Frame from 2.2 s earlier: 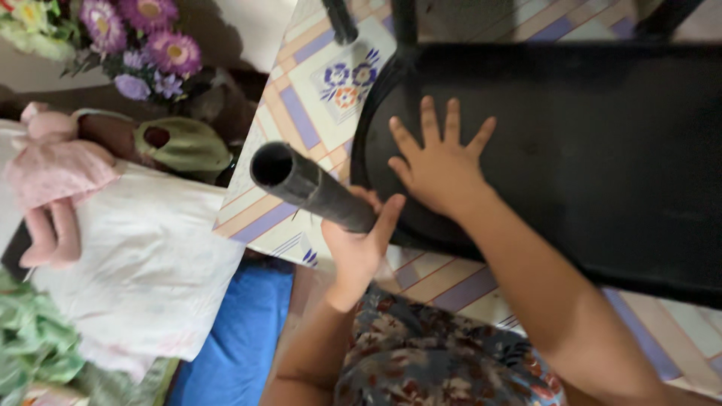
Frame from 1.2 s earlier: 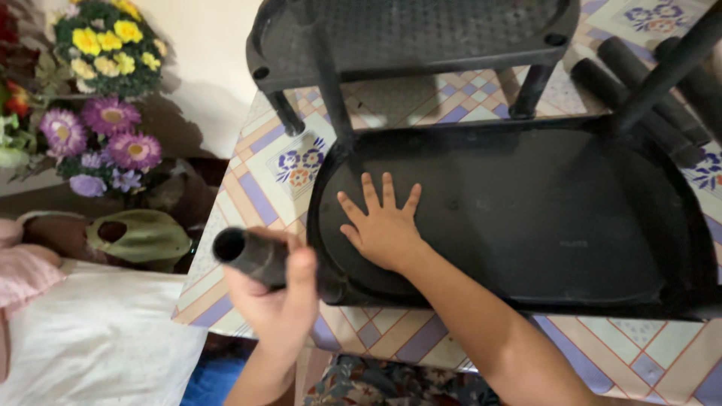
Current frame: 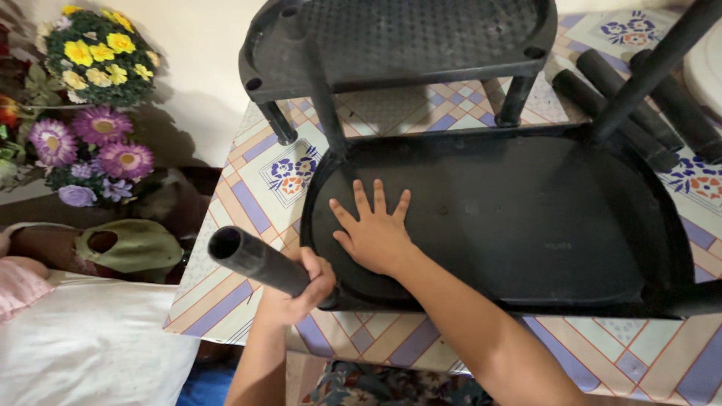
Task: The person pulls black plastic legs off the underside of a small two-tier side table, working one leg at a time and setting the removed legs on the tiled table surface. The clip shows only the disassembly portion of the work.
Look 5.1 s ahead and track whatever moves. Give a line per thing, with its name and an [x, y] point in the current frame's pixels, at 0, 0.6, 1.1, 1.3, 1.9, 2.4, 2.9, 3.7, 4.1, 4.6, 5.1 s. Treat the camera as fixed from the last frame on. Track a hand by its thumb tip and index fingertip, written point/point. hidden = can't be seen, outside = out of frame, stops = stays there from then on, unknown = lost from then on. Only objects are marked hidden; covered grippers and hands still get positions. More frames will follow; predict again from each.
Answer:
black plastic tube leg: [271, 267] [284, 256] [301, 253] [303, 255] [313, 236] [318, 231] [327, 216] [312, 222] [312, 231] [308, 222] [307, 226]
left hand: [329, 282]/[311, 279] [328, 302]/[318, 275] [331, 297]/[325, 275] [333, 300]/[329, 282] [344, 291]/[328, 266] [354, 292]/[331, 253] [365, 291]/[339, 259] [365, 291]/[335, 259] [364, 291]/[336, 258] [365, 289]/[335, 257] [363, 292]/[335, 250]
right hand: [338, 238]/[334, 203] [317, 300]/[291, 271] [293, 268]/[300, 261] [297, 309]/[301, 298] [290, 280]/[299, 267] [292, 238]/[303, 246] [298, 237]/[309, 244] [291, 268]/[299, 259] [288, 263]/[297, 252] [282, 256]/[288, 242] [276, 256]/[290, 249]

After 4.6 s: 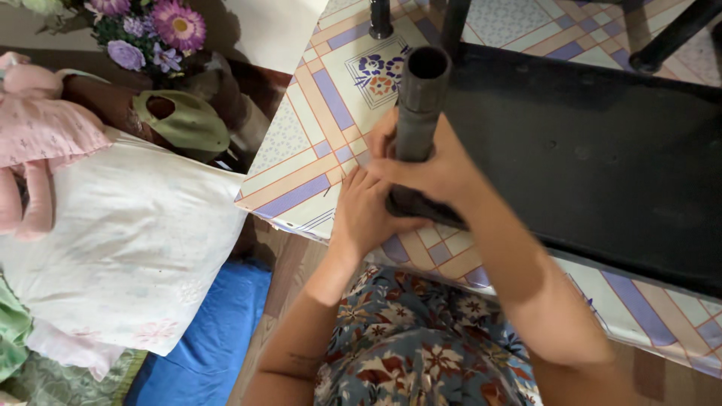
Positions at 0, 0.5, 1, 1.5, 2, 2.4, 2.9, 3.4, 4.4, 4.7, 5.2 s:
black plastic tube leg: [415, 126] [419, 130] [430, 129] [430, 131] [427, 130] [416, 131] [423, 119] [431, 122] [416, 126] [420, 122] [395, 146]
left hand: [424, 222]/[400, 180] [424, 224]/[404, 172] [427, 225]/[404, 179] [428, 226]/[403, 180] [426, 226]/[405, 184] [425, 225]/[400, 186] [428, 223]/[401, 184] [430, 226]/[403, 176] [419, 222]/[391, 142] [462, 158]/[395, 83] [404, 173]/[395, 149]
right hand: [372, 158]/[381, 144] [369, 156]/[386, 153] [381, 134]/[401, 136] [382, 127]/[402, 119] [389, 153]/[401, 155] [382, 169]/[389, 161] [367, 168]/[382, 158] [371, 153]/[386, 144] [399, 164]/[402, 137] [434, 165]/[435, 132] [421, 179]/[420, 143]

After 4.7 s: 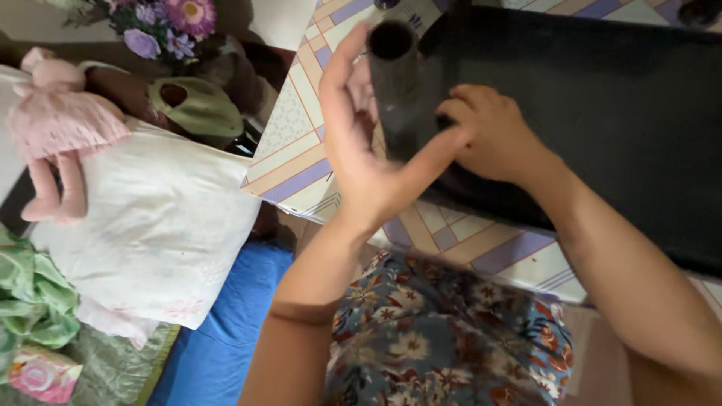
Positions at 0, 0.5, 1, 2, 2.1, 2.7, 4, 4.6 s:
black plastic tube leg: [399, 104] [352, 140] [343, 115] [336, 135] [338, 133] [316, 152] [402, 99] [384, 111]
left hand: [451, 138]/[366, 65] [360, 170]/[358, 141] [403, 106]/[342, 80] [396, 167]/[378, 142] [403, 151]/[380, 130] [399, 172]/[373, 166] [452, 86]/outside [381, 76]/[349, 66]
right hand: [441, 142]/[439, 105] [425, 159]/[421, 120] [423, 164]/[419, 120] [425, 166]/[421, 120] [427, 168]/[423, 122] [423, 170]/[418, 125] stops

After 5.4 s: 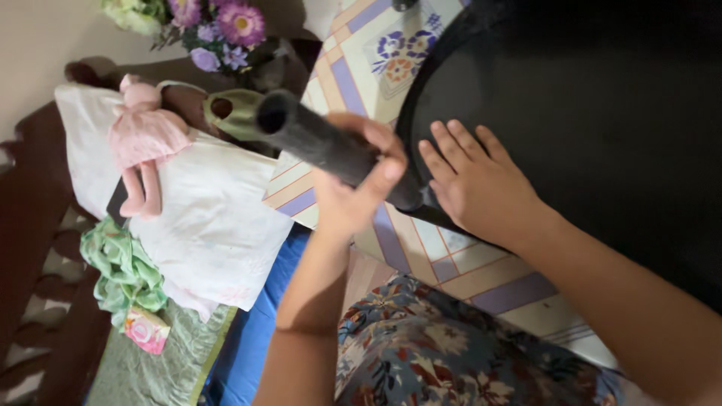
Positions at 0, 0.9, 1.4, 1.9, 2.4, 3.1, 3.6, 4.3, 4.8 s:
black plastic tube leg: [336, 152] [326, 158] [325, 146] [313, 161] [327, 168] [330, 161] [322, 158] [323, 156] [327, 145]
left hand: [410, 169]/[380, 146] [428, 197]/[392, 129] [416, 161]/[397, 166] [435, 191]/[405, 174] [428, 186]/[406, 182] [432, 175]/[413, 181] [438, 201]/[399, 167] [432, 191]/[383, 153] [387, 202]/[381, 179]
right hand: [436, 186]/[427, 142] [448, 186]/[438, 135] [448, 187]/[437, 139] [444, 188]/[434, 137] [450, 187]/[441, 139] [450, 184]/[439, 139] [447, 188]/[438, 140] [448, 190]/[439, 141] [451, 185]/[438, 135]

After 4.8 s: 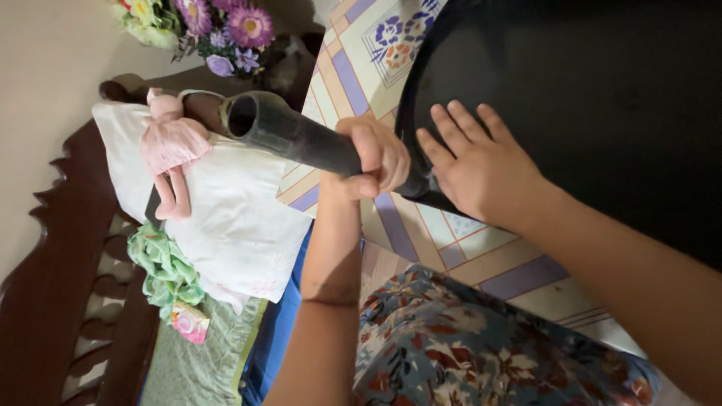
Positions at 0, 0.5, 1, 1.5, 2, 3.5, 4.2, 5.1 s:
black plastic tube leg: [316, 147] [367, 144] [378, 114] [387, 76] [383, 66] [406, 53] [424, 79] [425, 149]
left hand: [366, 190]/[362, 172] [423, 203]/[414, 180] [435, 200]/[418, 162] [447, 177]/[427, 139] [449, 161]/[419, 124] [447, 161]/[415, 122] [444, 178]/[429, 140] [441, 186]/[439, 148]
right hand: [438, 178]/[421, 132] [439, 162]/[421, 111] [369, 170]/[350, 147] [335, 92]/[355, 96] [351, 72]/[366, 93] [368, 81]/[381, 86] [392, 147]/[400, 139] [381, 146]/[392, 143]

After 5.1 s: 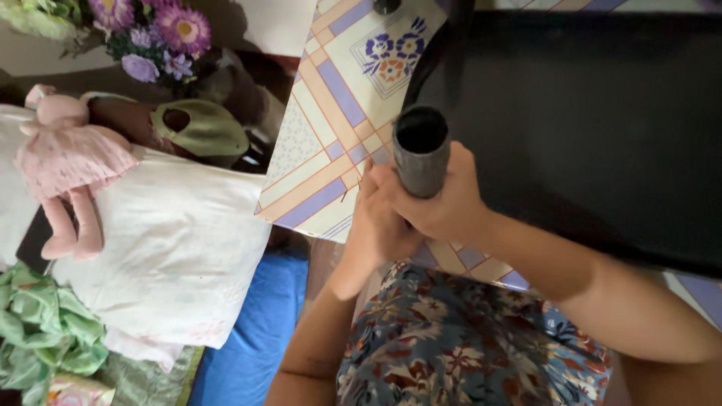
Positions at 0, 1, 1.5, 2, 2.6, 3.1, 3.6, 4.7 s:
black plastic tube leg: [417, 180] [379, 191] [418, 173] [394, 142] [417, 184] [386, 176] [371, 191] [349, 179]
left hand: [427, 217]/[429, 179] [409, 221]/[399, 187] [439, 223]/[433, 178] [412, 201]/[367, 128] [437, 148]/[394, 122] [420, 210]/[377, 116] [362, 251]/[370, 220] [420, 182]/[392, 175]
right hand: [378, 178]/[390, 176] [354, 197]/[361, 170] [372, 173]/[392, 167] [460, 163]/[454, 90] [452, 184]/[454, 144] [456, 182]/[458, 142] stops

